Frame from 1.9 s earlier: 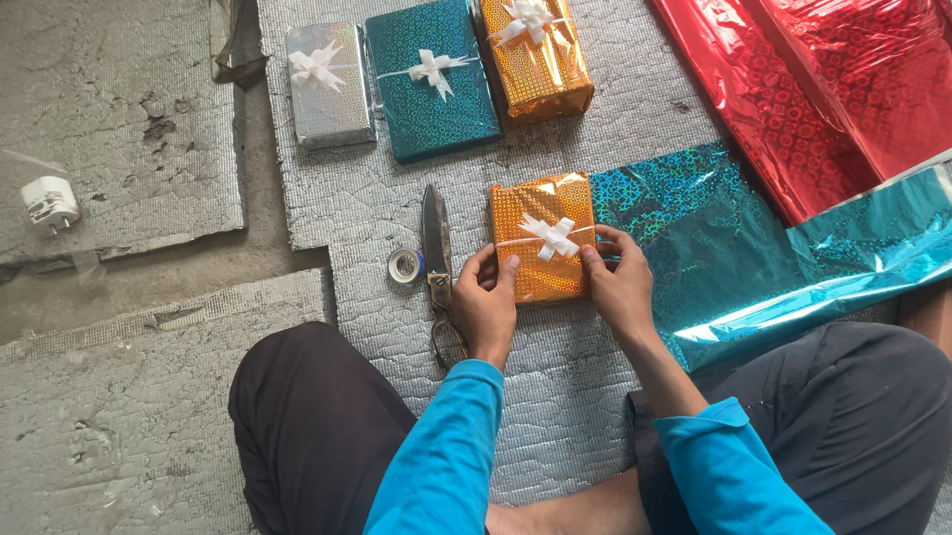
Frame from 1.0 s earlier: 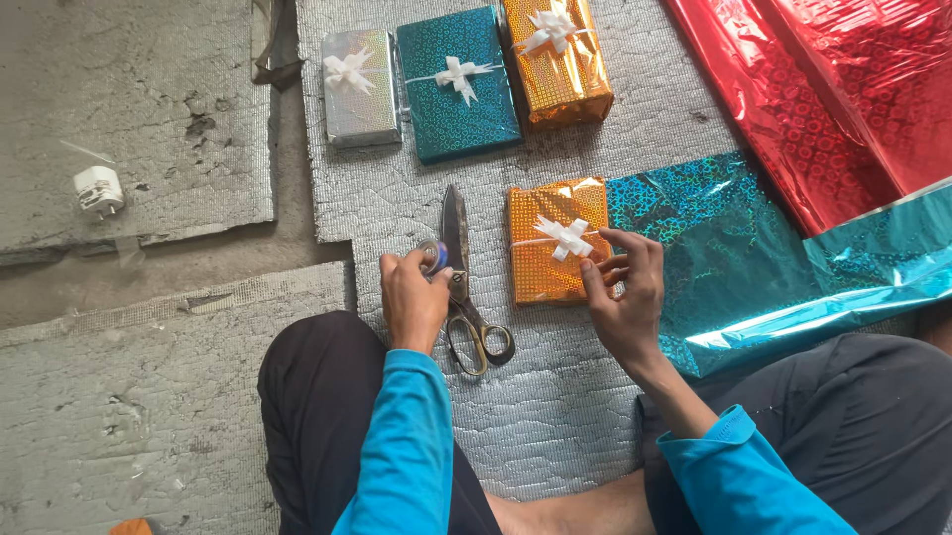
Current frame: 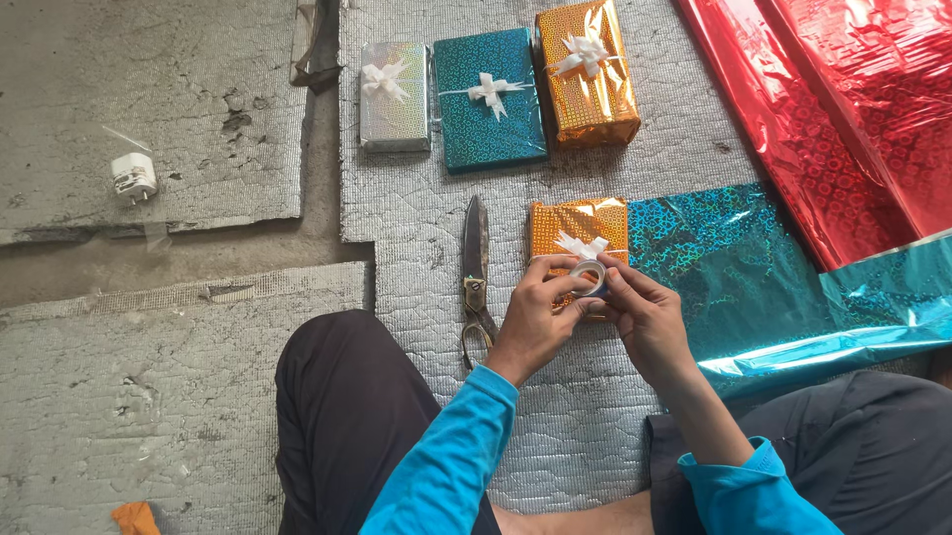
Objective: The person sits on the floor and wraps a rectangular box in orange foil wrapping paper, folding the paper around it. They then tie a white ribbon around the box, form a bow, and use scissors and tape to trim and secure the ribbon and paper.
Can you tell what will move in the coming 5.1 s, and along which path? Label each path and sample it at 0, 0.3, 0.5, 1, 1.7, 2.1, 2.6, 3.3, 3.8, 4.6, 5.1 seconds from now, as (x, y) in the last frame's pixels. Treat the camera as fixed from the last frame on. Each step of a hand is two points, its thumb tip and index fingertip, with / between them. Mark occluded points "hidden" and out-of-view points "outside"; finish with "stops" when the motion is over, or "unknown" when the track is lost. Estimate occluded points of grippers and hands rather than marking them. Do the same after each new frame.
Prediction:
right hand: (620, 276)/(601, 259) (623, 275)/(606, 264) (632, 270)/(609, 264) (612, 284)/(594, 266) (614, 287)/(588, 265) (628, 271)/(583, 264) (637, 264)/(585, 259) (619, 278)/(591, 266) (620, 277)/(590, 267) (607, 288)/(590, 261) (621, 276)/(592, 264)

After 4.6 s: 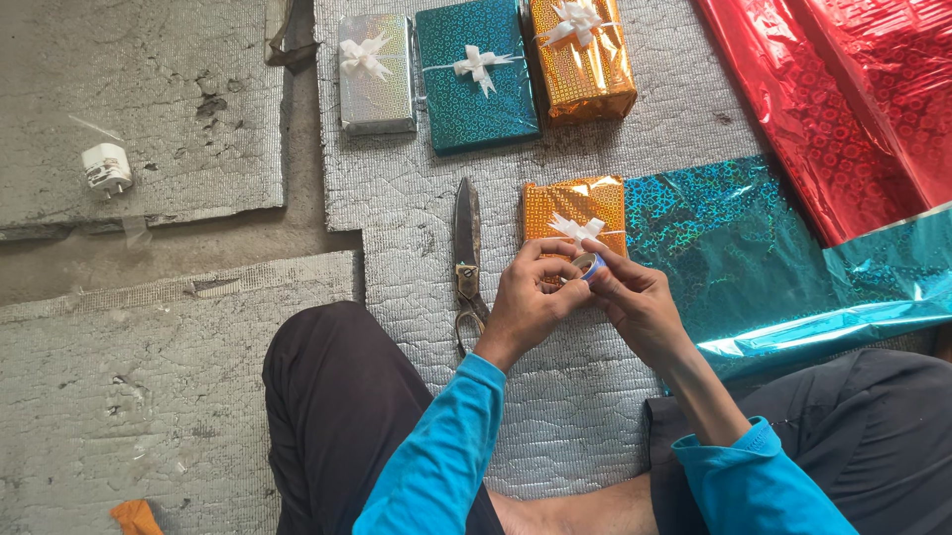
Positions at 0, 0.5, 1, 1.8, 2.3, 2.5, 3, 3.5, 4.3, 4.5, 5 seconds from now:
left hand: (584, 284)/(582, 284) (583, 284)/(585, 283) (580, 281)/(583, 269) (581, 275)/(584, 266) (579, 278)/(588, 264) (585, 278)/(586, 267) (583, 277)/(581, 270) (589, 274)/(588, 262) (575, 274)/(587, 261) (567, 269)/(585, 257) (595, 284)/(596, 250)
right hand: (603, 274)/(586, 244) (618, 261)/(587, 248) (619, 254)/(582, 251) (610, 259)/(578, 258) (624, 251)/(579, 268) (621, 254)/(579, 265) (609, 259)/(576, 259) (618, 250)/(580, 248) (611, 256)/(583, 253) (612, 258)/(584, 257) (631, 242)/(586, 253)

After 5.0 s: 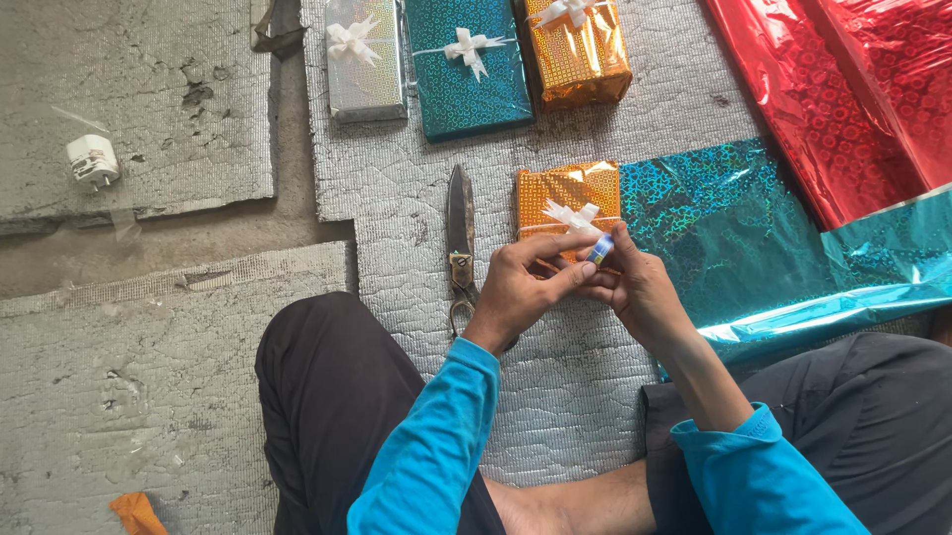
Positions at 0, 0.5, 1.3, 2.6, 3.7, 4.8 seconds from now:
small roll of tape: (599, 250) (589, 268) hidden (598, 265) (490, 179) hidden
large metal scissors: (461, 263) (461, 263) (461, 263) (461, 263) (473, 291) (389, 274)
left hand: (591, 272)/(592, 237) (585, 274)/(585, 260) (570, 257)/(565, 252) (616, 270)/(575, 228) (535, 345)/(546, 351) (450, 318)/(478, 309)
right hand: (628, 227)/(583, 240) (603, 238)/(582, 273) (576, 278)/(566, 264) (622, 239)/(616, 223) (522, 132)/(512, 138) (476, 232)/(453, 212)

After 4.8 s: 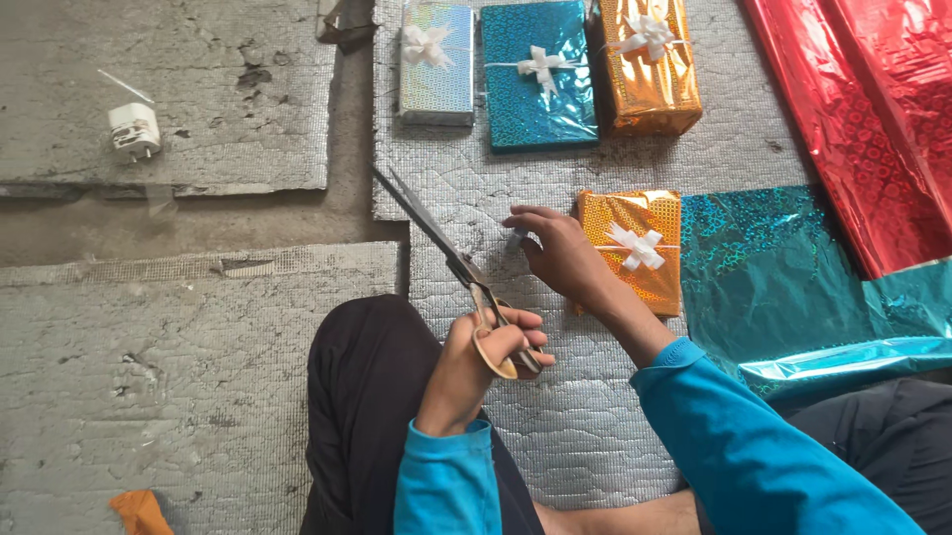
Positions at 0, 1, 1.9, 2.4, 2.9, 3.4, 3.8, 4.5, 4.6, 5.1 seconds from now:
small roll of tape: hidden (527, 192) (525, 179) (527, 181) (533, 185) (533, 172) (528, 183) (546, 194) stops
large metal scissors: (467, 276) (561, 299) (561, 302) (568, 300) (573, 298) (584, 290) (587, 289) (569, 284) (545, 273) (506, 254)
left hand: (514, 328)/(535, 321) (586, 373)/(595, 377) (578, 376)/(592, 382) (577, 382)/(596, 383) (581, 380)/(604, 381) (600, 376)/(625, 370) (616, 364)/(631, 371) (607, 346)/(614, 354) (589, 326)/(585, 339) (580, 251)/(559, 234)
right hand: (523, 245)/(504, 222) (566, 179)/(559, 172) (573, 164)/(553, 173) (573, 163)/(554, 168) (576, 159)/(560, 150) (578, 150)/(566, 131) (575, 158)/(574, 113) (585, 162)/(579, 139) (604, 151)/(591, 138) (622, 204)/(608, 161)

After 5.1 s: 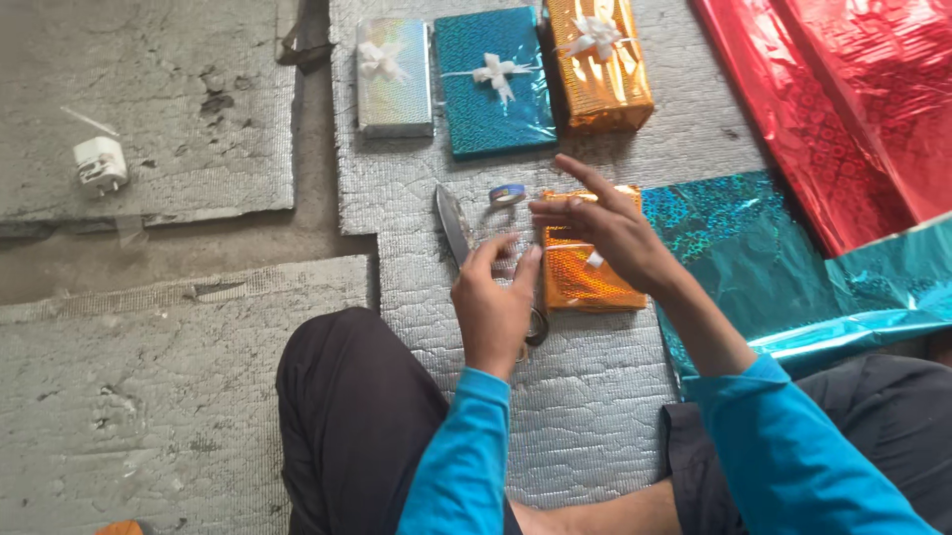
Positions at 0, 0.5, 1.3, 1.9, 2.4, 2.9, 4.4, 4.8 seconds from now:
left hand: (536, 249)/(516, 234) (561, 217)/(558, 216) (549, 218)/(554, 215) (542, 213)/(550, 214) (546, 233)/(542, 229) (550, 237)/(546, 234) (555, 251)/(551, 237) (523, 271)/(548, 220)
right hand: (574, 201)/(559, 160) (593, 188)/(565, 186) (564, 217)/(556, 210) (561, 220)/(556, 208) (584, 252)/(581, 236) (561, 272)/(568, 243) stops

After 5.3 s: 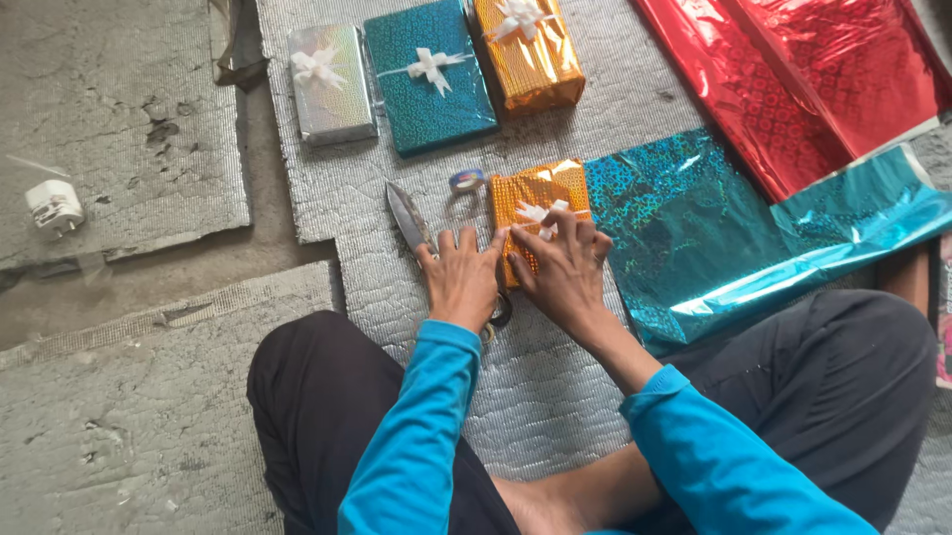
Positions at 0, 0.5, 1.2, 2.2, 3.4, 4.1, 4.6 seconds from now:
small roll of tape: (467, 181) (467, 181) (467, 181) (484, 196) (480, 203) (456, 206) (444, 217)
large metal scissors: (421, 253) (421, 253) (421, 253) (421, 253) (432, 264) (456, 318) (484, 307)
left hand: (482, 263)/(502, 231) (500, 262)/(501, 246) (477, 195)/(463, 156) (482, 204)/(478, 186) (465, 259)/(459, 265) (515, 366)/(520, 384) (533, 370)/(546, 381)
right hand: (514, 262)/(517, 232) (512, 267)/(514, 235) (513, 269)/(514, 241) (498, 187)/(502, 174) (489, 169)/(490, 171) (488, 176)/(477, 185) (472, 188)/(460, 197)

